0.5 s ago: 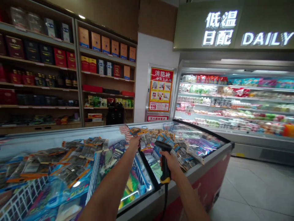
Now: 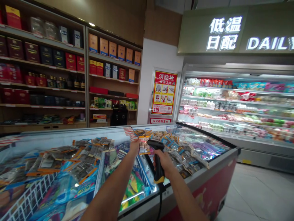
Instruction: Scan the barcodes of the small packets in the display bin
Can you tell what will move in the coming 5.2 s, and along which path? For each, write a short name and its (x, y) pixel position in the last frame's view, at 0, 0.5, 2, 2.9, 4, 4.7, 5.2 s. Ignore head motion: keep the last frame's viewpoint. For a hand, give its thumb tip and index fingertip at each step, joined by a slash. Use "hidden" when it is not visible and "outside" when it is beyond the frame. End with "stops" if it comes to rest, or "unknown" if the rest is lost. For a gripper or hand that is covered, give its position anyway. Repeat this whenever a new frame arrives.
black and yellow barcode scanner: (158, 160) (157, 161) (168, 156) (182, 162) (156, 160) (174, 159) (189, 162)
small orange-edged snack packet: (144, 145) (142, 149) (111, 144) hidden hidden hidden hidden
small orange-edged snack packet: hidden hidden hidden (160, 147) (123, 145) (106, 145) hidden
left hand: (140, 139)/(142, 139) (138, 143)/(136, 140) (113, 145)/(115, 140) (160, 151)/(162, 146) (119, 149)/(121, 143) (112, 150)/(113, 146) (173, 161)/(167, 155)
right hand: (155, 150)/(154, 157) (153, 151)/(152, 158) (165, 148)/(165, 152) (179, 154)/(178, 159) (153, 152)/(153, 159) (171, 150)/(170, 154) (185, 154)/(186, 159)

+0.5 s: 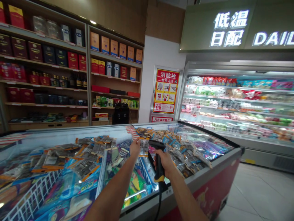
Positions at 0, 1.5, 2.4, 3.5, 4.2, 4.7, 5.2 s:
black and yellow barcode scanner: (158, 160) (170, 155) (184, 161) (158, 159) (176, 158) (191, 162) (173, 161)
small orange-edged snack packet: (143, 147) (112, 142) hidden hidden hidden hidden hidden
small orange-edged snack packet: hidden hidden (162, 145) (124, 143) (108, 143) hidden hidden
left hand: (139, 141)/(138, 138) (114, 143)/(116, 138) (161, 150)/(163, 145) (121, 148)/(123, 142) (113, 148)/(115, 145) (175, 160)/(169, 154) unknown
right hand: (155, 150)/(154, 157) (167, 147)/(167, 151) (181, 153)/(180, 158) (155, 151)/(154, 157) (173, 149)/(172, 153) (187, 153)/(188, 158) (170, 151)/(169, 156)

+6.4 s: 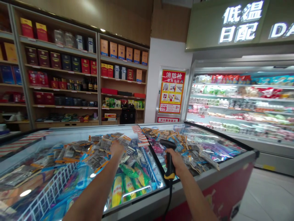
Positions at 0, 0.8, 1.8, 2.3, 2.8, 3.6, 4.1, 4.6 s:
black and yellow barcode scanner: (169, 158) (197, 164) (159, 161) (153, 160) (146, 159) (144, 155) (140, 151) (123, 144)
small clear snack packet: hidden (177, 154) (141, 137) (134, 138) (128, 138) (120, 142) (114, 144) hidden
left hand: (119, 144)/(118, 140) (182, 160)/(178, 152) (144, 143)/(141, 143) unknown
right hand: (166, 149)/(166, 153) (192, 155)/(193, 159) (156, 151)/(155, 157) (150, 150)/(149, 155) (143, 150)/(141, 156) (142, 147)/(141, 152) (140, 142)/(139, 144) (168, 149)/(170, 148)

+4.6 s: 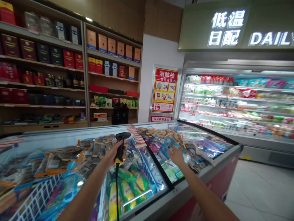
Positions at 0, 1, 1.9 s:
black and yellow barcode scanner: (120, 147) (123, 148) (131, 154)
left hand: (124, 141)/(124, 147) (125, 141)/(127, 151) (133, 144)/(137, 151)
right hand: (167, 149)/(168, 148) (158, 144)/(161, 142) (161, 139)/(160, 139)

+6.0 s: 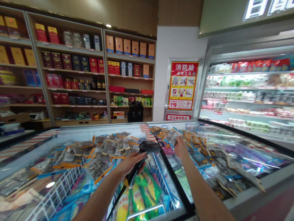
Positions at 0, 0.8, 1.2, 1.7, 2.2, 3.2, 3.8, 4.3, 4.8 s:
black and yellow barcode scanner: (140, 161) (100, 154) (100, 154) (115, 159) (131, 169) (112, 154) (104, 156) (115, 158) (122, 162)
small blue-edged snack packet: (173, 138) (130, 143) (131, 144) hidden hidden hidden hidden hidden hidden
small orange-edged snack packet: hidden hidden hidden (170, 135) (168, 141) (161, 142) (128, 148) hidden hidden
left hand: (147, 152)/(144, 160) (109, 142)/(108, 151) (110, 143)/(106, 154) (122, 147)/(122, 157) (137, 156)/(138, 167) (121, 143)/(120, 153) (114, 144)/(111, 154) (123, 147)/(122, 160) (130, 151)/(128, 163)
right hand: (174, 138)/(173, 136) (134, 140)/(132, 137) (139, 140)/(139, 135) (170, 139)/(168, 137) (172, 139)/(170, 138) (160, 143)/(161, 141) (128, 149)/(134, 141) (175, 149)/(177, 143) (175, 151)/(178, 150)

